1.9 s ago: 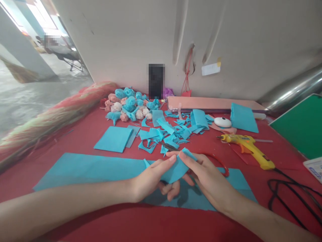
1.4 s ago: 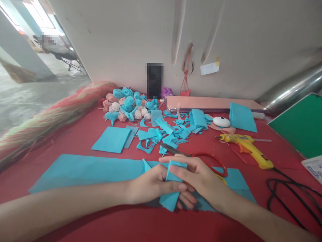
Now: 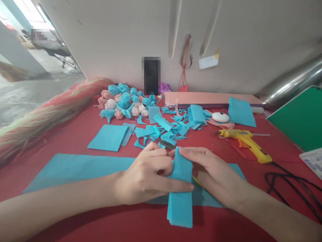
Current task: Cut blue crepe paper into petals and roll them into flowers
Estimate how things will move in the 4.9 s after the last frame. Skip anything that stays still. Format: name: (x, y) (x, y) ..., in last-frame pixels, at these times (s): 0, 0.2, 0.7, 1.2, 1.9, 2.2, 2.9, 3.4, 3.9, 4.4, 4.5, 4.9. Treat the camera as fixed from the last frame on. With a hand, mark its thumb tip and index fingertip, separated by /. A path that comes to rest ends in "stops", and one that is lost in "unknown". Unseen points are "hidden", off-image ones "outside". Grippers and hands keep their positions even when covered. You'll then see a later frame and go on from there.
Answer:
folded blue crepe paper: (181, 188) (182, 185) (182, 179) (178, 164) (177, 161) (177, 164) (177, 152) (177, 151) (175, 150) (174, 151) (174, 151) (174, 160)
left hand: (180, 183)/(190, 190) (177, 189)/(190, 188) (179, 188)/(191, 187) (181, 170)/(167, 191) (182, 174)/(168, 187) (181, 181)/(173, 185) (177, 167)/(169, 162) (178, 164)/(173, 159) (174, 159)/(172, 157) (175, 156)/(166, 151) (176, 157)/(171, 147) (177, 156)/(173, 155)
right hand: (179, 148)/(178, 160) (180, 146)/(172, 151) (179, 150)/(167, 153) (183, 155)/(165, 160) (177, 166)/(163, 150) (179, 167)/(162, 150) (190, 151)/(189, 164) (190, 152)/(186, 163) (182, 159)/(179, 161) (182, 157)/(181, 162) (181, 159)/(182, 165) (179, 165)/(183, 172)

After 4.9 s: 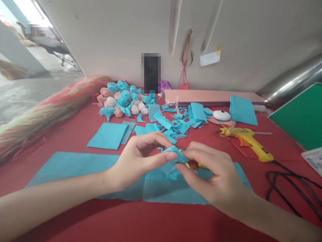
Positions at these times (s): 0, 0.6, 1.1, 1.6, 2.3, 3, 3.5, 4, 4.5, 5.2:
folded blue crepe paper: (175, 159) (181, 166) (179, 158) (178, 155) (179, 156) (178, 162) (173, 163) (176, 146) (179, 152) (174, 155)
left hand: (177, 154)/(173, 154) (180, 159)/(175, 152) (169, 157)/(167, 154) (169, 157)/(170, 154) (162, 149)/(173, 149) (166, 162)/(171, 161) (171, 165)/(178, 164) (175, 156)/(178, 157) (175, 153)/(173, 156) (176, 161)/(165, 175)
right hand: (179, 163)/(183, 170) (177, 158)/(182, 166) (177, 164)/(184, 163) (179, 159)/(196, 176) (185, 151)/(205, 171) (187, 159)/(184, 162) (178, 167)/(181, 157) (177, 155)/(179, 153) (179, 156)/(180, 156) (178, 158)/(185, 165)

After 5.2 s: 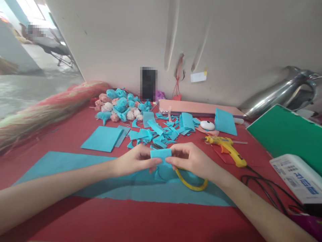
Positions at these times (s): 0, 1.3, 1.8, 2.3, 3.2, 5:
folded blue crepe paper: (161, 156) (139, 126) (157, 123) (156, 125) (157, 124) (157, 130)
scissors with yellow and red handles: (176, 163) hidden hidden (174, 154) hidden (172, 160)
left hand: (163, 161)/(152, 173) (141, 128)/(140, 144) (161, 125)/(156, 143) (160, 126)/(155, 144) (157, 129)/(149, 148) (160, 134)/(148, 154)

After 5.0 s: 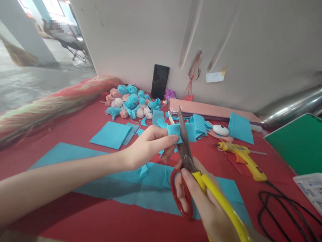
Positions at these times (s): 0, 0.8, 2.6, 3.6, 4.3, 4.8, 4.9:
folded blue crepe paper: (176, 133) (177, 139) (173, 127) (176, 134) (178, 134) (177, 130) (177, 129)
scissors with yellow and red handles: (190, 168) (188, 164) (197, 162) (194, 170) (196, 172) (197, 170) (197, 170)
left hand: (180, 138)/(166, 159) (181, 142)/(168, 160) (180, 135)/(167, 158) (184, 142)/(175, 168) (183, 142)/(175, 167) (182, 140)/(161, 149) (181, 139)/(158, 148)
right hand: (179, 169)/(178, 184) (176, 162)/(177, 183) (184, 148)/(177, 158) (182, 170)/(179, 178) (184, 168)/(183, 187) (184, 165)/(183, 183) (183, 165)/(182, 181)

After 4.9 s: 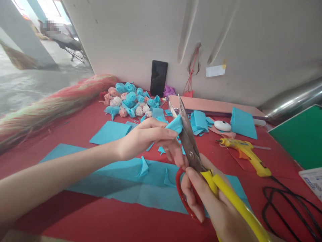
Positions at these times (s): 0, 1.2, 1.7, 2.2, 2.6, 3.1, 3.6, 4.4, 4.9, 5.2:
folded blue crepe paper: (175, 126) (173, 129) (170, 131) (168, 135) (168, 138) (180, 173) (191, 172) (191, 175) (186, 154) (172, 123)
scissors with yellow and red handles: (197, 167) (195, 163) (193, 166) (189, 163) (198, 149) (191, 148) (208, 145) (215, 155) (220, 141) (197, 157)
left hand: (180, 136)/(155, 147) (176, 137)/(150, 141) (166, 138)/(144, 137) (166, 142)/(144, 135) (167, 149)/(147, 149) (167, 173)/(159, 180) (197, 175)/(176, 199) (191, 186)/(174, 197) (190, 164)/(167, 182) (178, 133)/(166, 158)
right hand: (183, 163)/(182, 179) (182, 162)/(179, 173) (180, 164)/(179, 176) (178, 165)/(176, 173) (183, 151)/(195, 180) (177, 166)/(183, 168) (190, 179)/(190, 156) (189, 176)/(194, 161) (195, 149)/(196, 143) (184, 162)/(179, 157)

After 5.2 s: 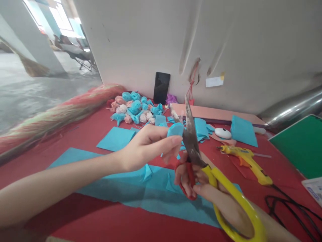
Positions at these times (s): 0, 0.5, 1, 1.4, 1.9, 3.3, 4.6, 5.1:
folded blue crepe paper: (175, 132) (173, 132) (173, 134) (176, 133) (176, 133) (180, 136) (181, 164) (184, 174)
scissors with yellow and red handles: (198, 162) (195, 169) (195, 170) (195, 171) (197, 172) (198, 172) (203, 146) (206, 147)
left hand: (181, 140)/(170, 162) (179, 138)/(165, 160) (179, 140)/(163, 161) (180, 139)/(173, 162) (182, 137)/(171, 157) (184, 141)/(170, 159) (187, 168)/(161, 167) (186, 181)/(166, 188)
right hand: (186, 166)/(181, 162) (181, 162)/(177, 165) (182, 179)/(177, 169) (182, 173)/(179, 175) (184, 171)/(182, 176) (183, 173)/(186, 190) (186, 160)/(188, 153) (191, 164)/(194, 158)

